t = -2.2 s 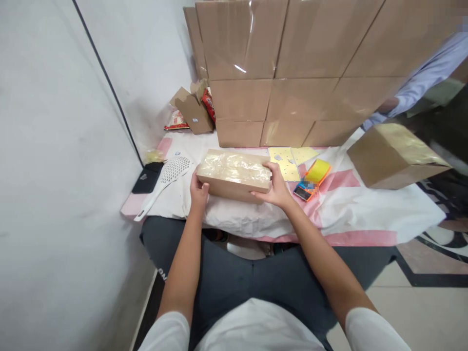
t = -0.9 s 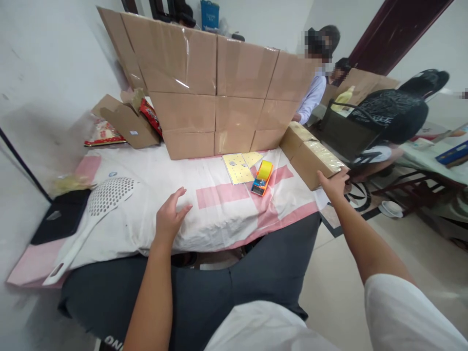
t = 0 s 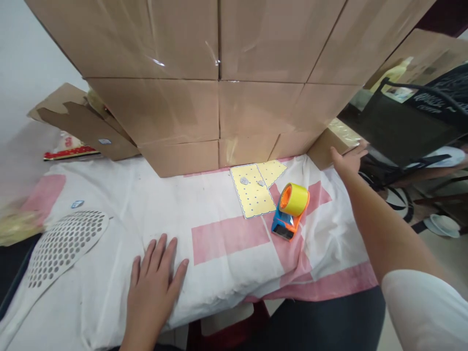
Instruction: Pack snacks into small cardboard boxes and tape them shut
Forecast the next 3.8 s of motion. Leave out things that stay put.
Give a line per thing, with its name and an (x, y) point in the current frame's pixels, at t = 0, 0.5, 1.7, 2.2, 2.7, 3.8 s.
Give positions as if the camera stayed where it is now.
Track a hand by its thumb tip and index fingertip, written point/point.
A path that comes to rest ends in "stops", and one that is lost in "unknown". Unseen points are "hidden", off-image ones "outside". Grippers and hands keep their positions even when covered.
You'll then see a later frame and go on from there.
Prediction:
small taped cardboard box: (350, 158) (336, 144) (332, 148) stops
small cardboard box with flaps: (88, 122) (88, 122) (43, 122) (104, 175) (149, 213) (155, 210)
left hand: (183, 264)/(177, 236) (180, 257)/(177, 238) outside/(5, 114) unknown

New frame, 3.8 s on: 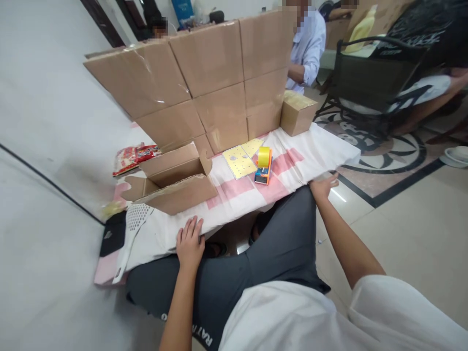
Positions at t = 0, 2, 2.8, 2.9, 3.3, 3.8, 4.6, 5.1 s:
small cardboard box with flaps: (172, 181) (172, 181) (172, 181) (172, 181) (172, 181) (172, 181) (183, 184) (187, 184)
red snack packet: (139, 154) hidden (189, 173) (191, 173) (194, 179) (178, 171) (178, 171) hidden
right hand: (309, 179)/(335, 174) (211, 274)/(204, 273) (211, 279)/(217, 266) (212, 278)/(218, 265) (217, 270)/(220, 260) (223, 167)/(223, 162) (202, 184)/(196, 162) (203, 184)/(203, 157)

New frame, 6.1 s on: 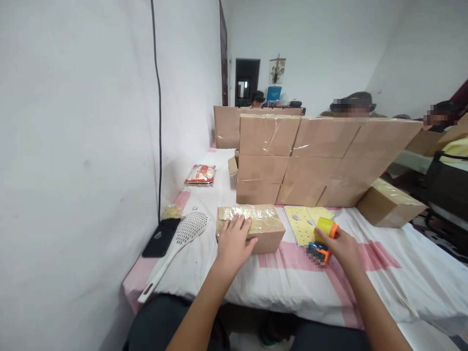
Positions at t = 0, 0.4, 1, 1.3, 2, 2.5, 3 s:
orange and blue tape dispenser with yellow roll: (322, 241) (321, 244) (312, 268) (307, 269) (306, 272) (304, 272) (306, 268)
left hand: (254, 237)/(253, 219) (256, 237)/(254, 223) (311, 285)/(313, 293) (318, 293)/(312, 300) (308, 311)/(304, 320) (304, 310)/(299, 317) (307, 314)/(303, 315)
right hand: (315, 228)/(323, 234) (322, 233)/(321, 231) (314, 260)/(310, 264) (323, 249)/(310, 259) (320, 244)/(313, 257) (311, 245)/(305, 256) (308, 249)/(298, 247)

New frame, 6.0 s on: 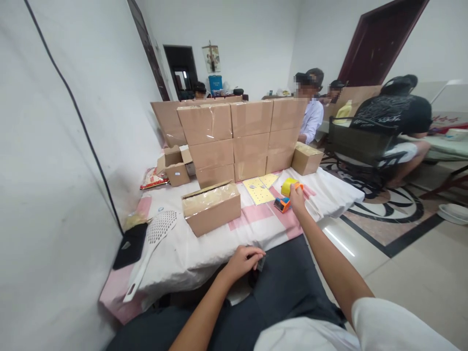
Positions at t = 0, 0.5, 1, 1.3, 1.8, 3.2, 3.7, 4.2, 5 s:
strip of clear tape: (260, 263) (257, 259) (256, 255) (255, 251) (238, 241) (187, 198) (187, 203) (190, 205) (195, 200)
left hand: (262, 255)/(266, 257) (260, 248)/(263, 250) (257, 247)/(261, 249) (257, 244)/(259, 246) (216, 227)/(218, 230) (191, 223)/(191, 211) (192, 220)/(190, 207) (194, 220)/(194, 208) (196, 218)/(195, 206)

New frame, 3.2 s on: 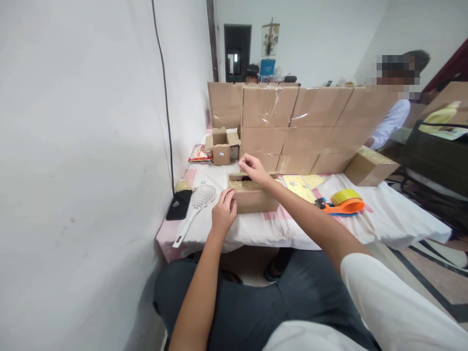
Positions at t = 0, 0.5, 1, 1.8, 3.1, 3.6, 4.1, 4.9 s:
small cardboard box with flaps: (253, 193) (255, 192) (255, 193) (255, 193) (364, 177) (405, 193) (392, 181) (392, 181)
left hand: (234, 201)/(236, 191) (235, 199)/(236, 187) (237, 200)/(238, 189) (239, 198)/(239, 187) (258, 200)/(261, 191) (268, 201)/(276, 194) (233, 179)/(226, 165) (228, 151)/(226, 153)
right hand: (238, 162)/(243, 166) (231, 173)/(238, 175) (232, 176)/(235, 178) (236, 172)/(241, 174) (396, 204)/(423, 185) (403, 201)/(458, 209) (382, 208)/(390, 210) (379, 208)/(390, 208)

